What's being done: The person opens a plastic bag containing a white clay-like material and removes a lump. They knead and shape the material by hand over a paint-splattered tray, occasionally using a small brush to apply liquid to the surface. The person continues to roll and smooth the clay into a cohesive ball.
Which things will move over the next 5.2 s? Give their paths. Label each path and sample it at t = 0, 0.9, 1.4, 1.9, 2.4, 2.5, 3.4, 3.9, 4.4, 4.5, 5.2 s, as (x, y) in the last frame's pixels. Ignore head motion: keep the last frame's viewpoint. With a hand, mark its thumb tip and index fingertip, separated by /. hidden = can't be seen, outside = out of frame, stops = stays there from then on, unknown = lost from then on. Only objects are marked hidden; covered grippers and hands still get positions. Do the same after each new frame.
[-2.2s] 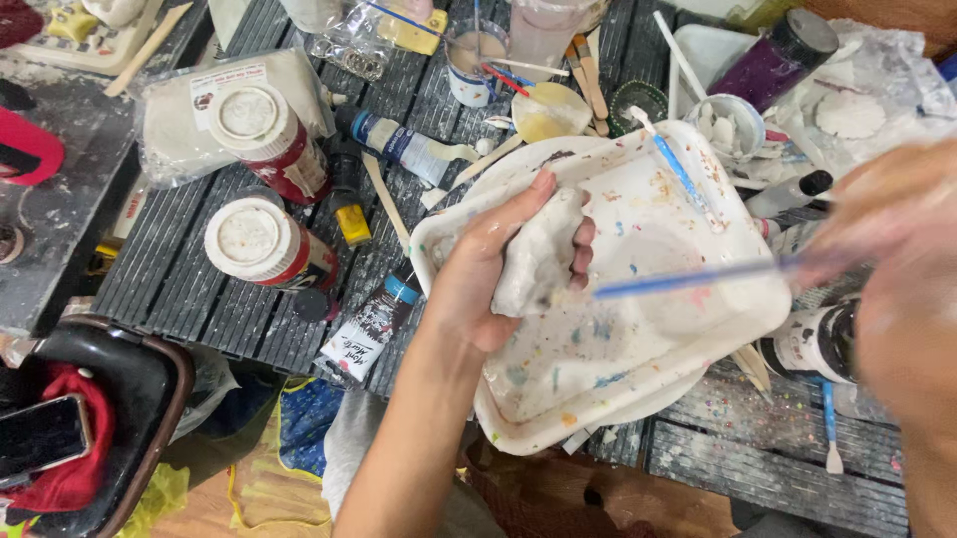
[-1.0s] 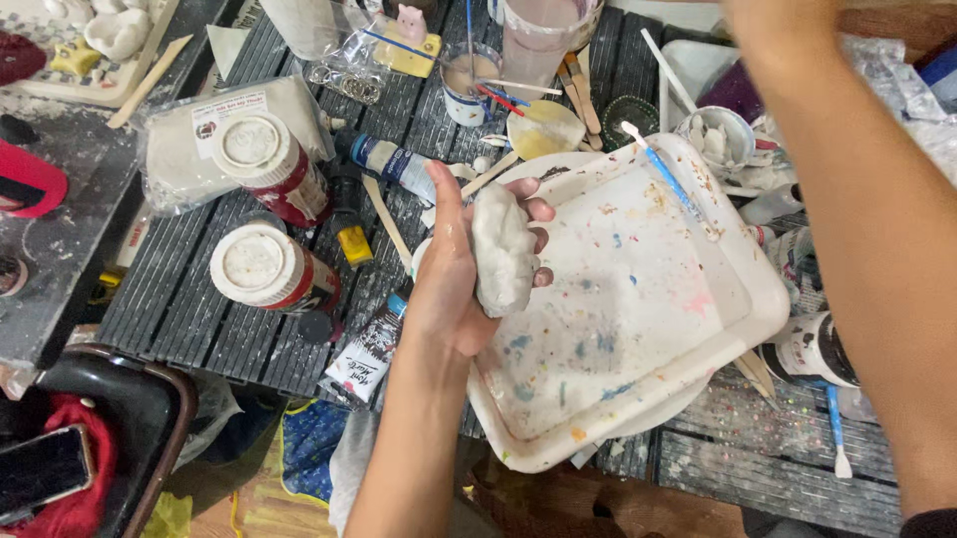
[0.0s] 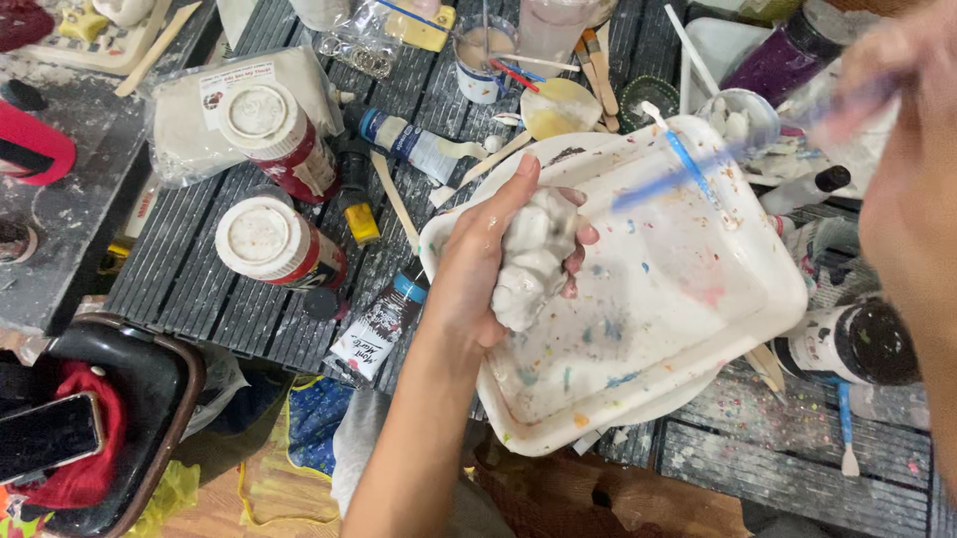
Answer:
white clay lump: (534, 259) (517, 251) (510, 238) (515, 240) (520, 254) (521, 255) (526, 280) (645, 240) (702, 251) (713, 253) (662, 268)
thin blue paintbrush: (748, 145) (757, 67) (746, 100) (729, 145) (703, 220) (691, 271) hidden hidden hidden hidden hidden
left hand: (521, 158)/(576, 196) (505, 166)/(565, 185) (483, 153)/(539, 172) (484, 154)/(536, 170) (516, 172)/(547, 196) (518, 172)/(559, 194) (519, 170)/(531, 217) (589, 224)/(640, 186) (527, 163)/(595, 150) (519, 156)/(598, 151) (615, 195)/(671, 182)
right hand: (868, 78)/(831, 112) (922, 23)/(876, 63) unknown

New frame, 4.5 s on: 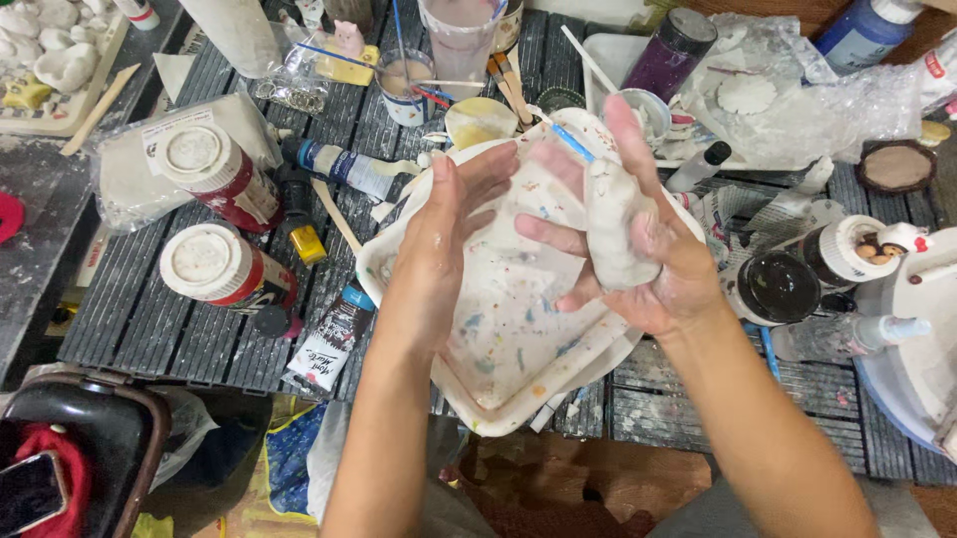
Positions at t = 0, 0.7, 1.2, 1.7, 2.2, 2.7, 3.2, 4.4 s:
white clay lump: (618, 226) (581, 246) (559, 289) (571, 287) (578, 307) (561, 308) (577, 366) (531, 298)
left hand: (432, 160)/(513, 152) (519, 183)/(580, 171) (543, 241)/(591, 250) (597, 249)/(602, 266) (586, 260)/(597, 286) (615, 319)/(626, 234) (658, 408)/(678, 296) (460, 226)/(546, 257)
right hand: (648, 232)/(613, 131) (587, 224)/(566, 206) (571, 303)/(559, 166) (671, 205)/(587, 145) (654, 292)/(574, 225) (679, 172)/(565, 135) (593, 355)/(506, 298) (674, 193)/(611, 113)

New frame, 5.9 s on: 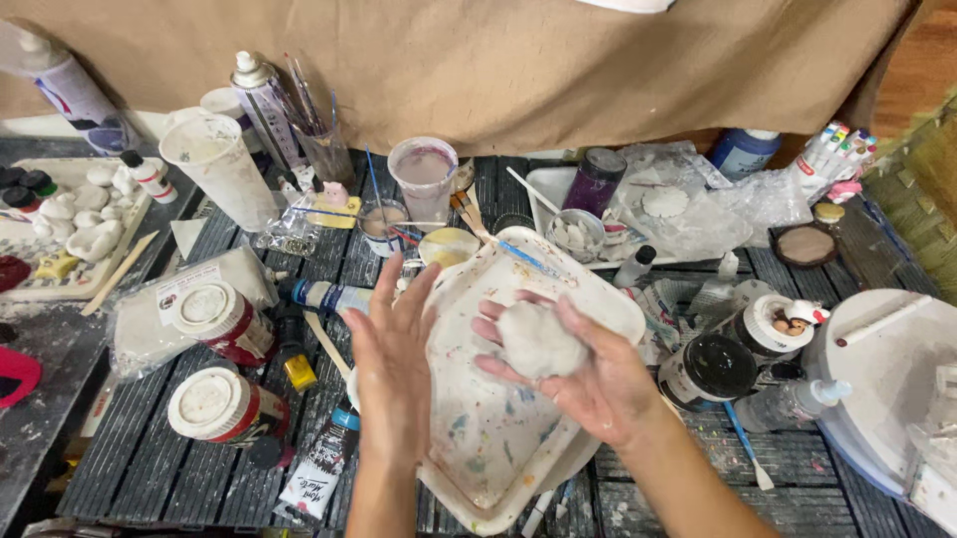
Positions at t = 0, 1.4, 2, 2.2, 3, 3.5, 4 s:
white clay lump: (540, 339) (551, 368) (517, 364) (502, 349) (520, 358) (540, 358) (540, 361)
left hand: (348, 313)/(400, 256) (573, 418)/(506, 390) (534, 397)/(502, 379) (521, 378)/(502, 365) (543, 400)/(537, 373) (554, 398)/(554, 390) (544, 403)/(551, 396)
right hand: (563, 301)/(520, 294) (576, 317)/(536, 319) (505, 348)/(482, 316) (479, 337)/(494, 304) (507, 372)/(519, 340) (526, 350)/(536, 348) (535, 336)/(534, 343)

